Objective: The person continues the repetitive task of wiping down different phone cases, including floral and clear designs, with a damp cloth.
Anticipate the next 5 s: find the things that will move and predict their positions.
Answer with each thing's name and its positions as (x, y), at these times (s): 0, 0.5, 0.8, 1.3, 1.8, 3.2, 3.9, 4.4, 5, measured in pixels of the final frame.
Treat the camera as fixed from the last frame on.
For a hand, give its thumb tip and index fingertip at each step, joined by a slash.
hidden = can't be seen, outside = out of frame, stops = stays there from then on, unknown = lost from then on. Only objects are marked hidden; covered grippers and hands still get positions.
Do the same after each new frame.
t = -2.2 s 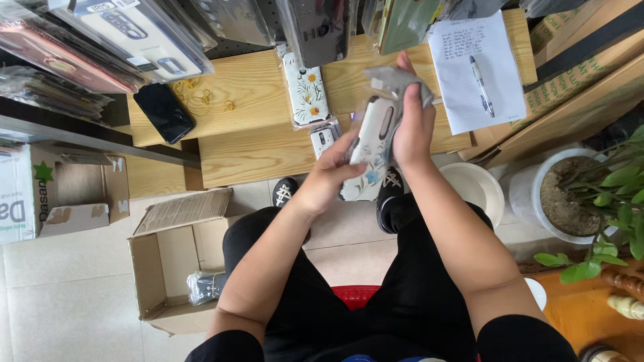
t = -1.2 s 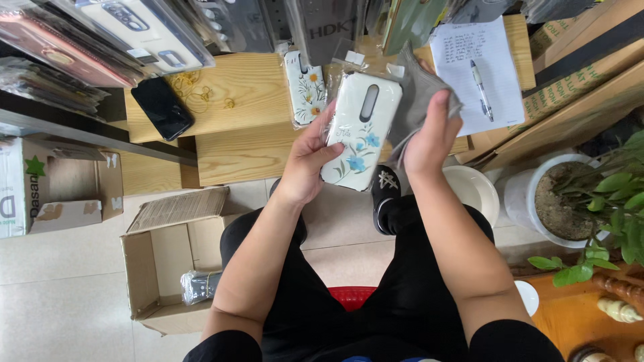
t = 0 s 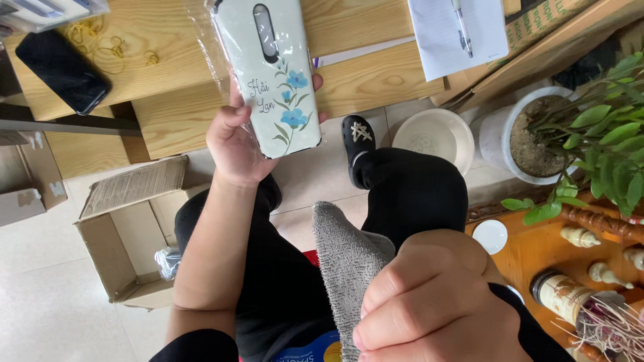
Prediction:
white phone case with blue flowers in a plastic sleeve: (270, 72) (270, 71) (255, 68) (287, 74) (297, 95) (240, 100) (289, 109) (215, 97) (289, 111)
grey cleaning cloth: (347, 266) (354, 264) (346, 242) (322, 78) (295, 78) (257, 142) (325, 86) (253, 160) (309, 100)
left hand: (249, 118)/(263, 55) (247, 114)/(264, 57) (235, 105)/(253, 55) (275, 91)/(266, 58) (271, 102)/(303, 86) (223, 84)/(215, 36) (272, 95)/(265, 49) (192, 76)/(173, 40) (286, 104)/(257, 61)
right hand: (404, 342)/outside outside (411, 315)/(342, 243) (364, 80)/(357, 47) (285, 149)/(261, 83) (276, 186)/(249, 137) (365, 101)/(328, 44) (269, 195)/(242, 154) (321, 131)/(292, 78)

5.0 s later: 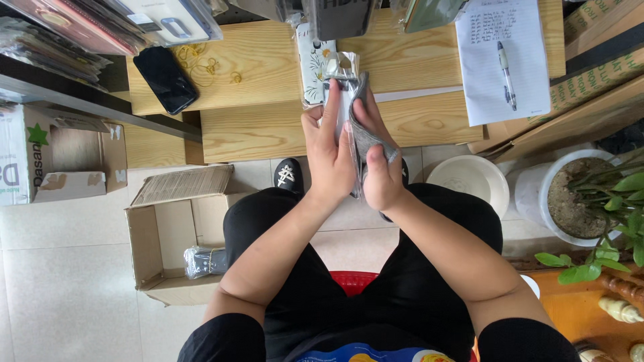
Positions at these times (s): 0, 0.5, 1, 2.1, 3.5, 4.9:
white phone case with blue flowers in a plastic sleeve: (348, 134) (347, 134) (328, 107) (347, 163) (346, 166) (346, 152)
grey cleaning cloth: (370, 126) (379, 120) (330, 151) (358, 120) (351, 116) (388, 135)
left hand: (346, 127)/(330, 91) (338, 113)/(330, 77) (330, 113)/(315, 69) (359, 144)/(370, 131) (352, 146)/(362, 128) (350, 134)/(346, 85)
right hand: (377, 152)/(359, 106) (411, 144)/(383, 88) (343, 206)/(316, 147) (355, 168)/(332, 124) (354, 163)/(331, 122) (409, 169)/(384, 135)

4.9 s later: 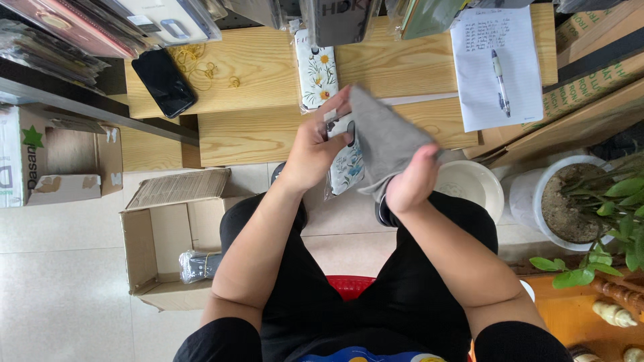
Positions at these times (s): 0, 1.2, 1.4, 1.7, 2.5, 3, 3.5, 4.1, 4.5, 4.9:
white phone case with blue flowers in a plastic sleeve: (345, 156) (341, 169) (337, 182) (341, 175) (338, 124) (363, 105) (342, 124) (344, 136) (342, 152) (343, 149)
grey cleaning cloth: (386, 139) (357, 120) (350, 132) (350, 139) (369, 112) (345, 136) (398, 115) (392, 110) (355, 111) (351, 129)
left hand: (349, 138)/(346, 90) (357, 138)/(362, 106) (361, 143)/(363, 109) (354, 140)/(349, 104) (349, 128)/(349, 112) (353, 138)/(341, 149) (342, 117)/(342, 97) (347, 123)/(344, 96) (353, 136)/(365, 107) (349, 139)/(359, 109)
right hand: (407, 172)/(383, 139) (349, 169)/(332, 124) (342, 187)/(319, 141) (376, 184)/(328, 147) (368, 141)/(361, 107) (339, 181)/(326, 141) (408, 131)/(387, 99) (425, 103)/(405, 107) (345, 153)/(341, 104) (334, 187)/(312, 139)

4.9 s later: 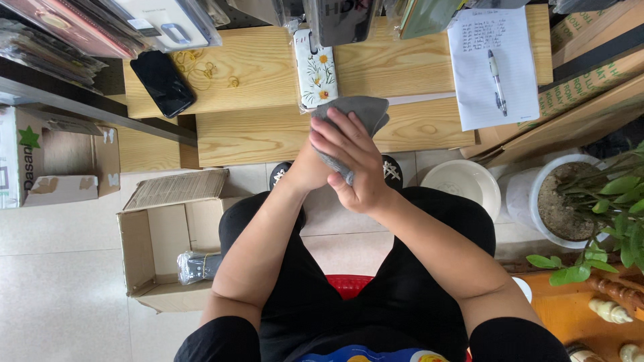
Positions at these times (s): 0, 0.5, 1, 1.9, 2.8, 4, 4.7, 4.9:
white phone case with blue flowers in a plastic sleeve: (341, 148) (343, 145) (352, 160) (271, 99) (315, 116) (325, 109) (371, 140) (379, 136)
grey cleaning cloth: (349, 129) (403, 120) (384, 121) (356, 151) (331, 160) (330, 152) (391, 102) (403, 100)
left hand: (347, 138)/(357, 109) (342, 135)/(344, 88) (352, 145)/(353, 102) (232, 82)/(232, 65) (283, 122)/(336, 118) (301, 116)/(310, 85) (362, 147)/(375, 116) (376, 157)/(388, 123)
right hand: (334, 186)/(311, 138) (449, 148)/(439, 125) (389, 92)/(362, 85) (375, 135)/(367, 153) (312, 230)/(288, 183) (309, 210)/(298, 160) (367, 143)/(377, 91) (395, 124)/(402, 71)

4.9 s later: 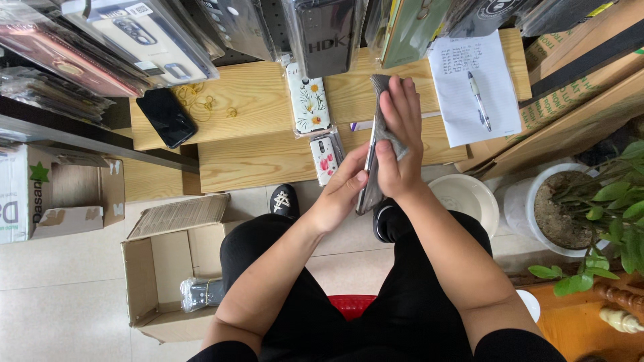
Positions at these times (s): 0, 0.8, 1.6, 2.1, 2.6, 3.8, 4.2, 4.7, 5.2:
white phone case with blue flowers in a plastic sleeve: (368, 156) (279, 124) (345, 157) (282, 128) (345, 157) (322, 155) (342, 171) (317, 147) (261, 125)
grey cleaning cloth: (386, 123) (349, 151) (390, 123) (329, 178) (382, 136) (348, 147) (377, 136) (370, 127) (333, 167)
left hand: (367, 176)/(376, 144) (270, 129)/(254, 110) (334, 155)/(341, 139) (270, 129)/(268, 111) (341, 154)/(343, 135) (329, 184)/(323, 134) (336, 197)/(341, 143) (317, 156)/(310, 126) (256, 130)/(238, 111)
right hand: (381, 144)/(383, 97) (348, 191)/(340, 152) (404, 124)/(386, 96) (332, 193)/(322, 157) (384, 150)/(378, 105) (341, 186)/(336, 138) (382, 151)/(370, 107) (378, 161)/(358, 118) (342, 168)/(324, 146)

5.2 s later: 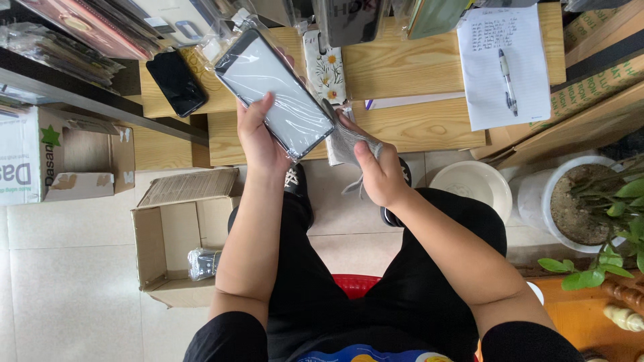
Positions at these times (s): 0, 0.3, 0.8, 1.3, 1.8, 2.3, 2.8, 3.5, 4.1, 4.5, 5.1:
white phone case with blue flowers in a plastic sleeve: (275, 95) (293, 86) (315, 94) (305, 95) (299, 100) (318, 115) (369, 164) (311, 114) (372, 153) (371, 101) (378, 100)
grey cleaning cloth: (349, 143) (362, 141) (371, 140) (369, 137) (384, 123) (335, 144) (389, 100) (322, 165) (388, 123) (354, 140) (356, 136)
left hand: (270, 99)/(252, 78) (293, 100)/(284, 86) (321, 107)/(321, 101) (315, 108)/(316, 105) (289, 106)/(286, 102) (283, 92)/(328, 87) (367, 137)/(395, 125) (273, 102)/(331, 99) (372, 145)/(389, 108) (367, 154)/(374, 136) (358, 151)/(364, 144)
right hand: (359, 144)/(341, 120) (388, 123)/(380, 127) (389, 136)/(389, 107) (373, 151)/(375, 109) (411, 128)/(403, 128) (310, 202)/(299, 158) (373, 140)/(378, 90) (329, 224)/(306, 176) (399, 155)/(385, 95) (355, 201)/(323, 153) (350, 186)/(328, 143)

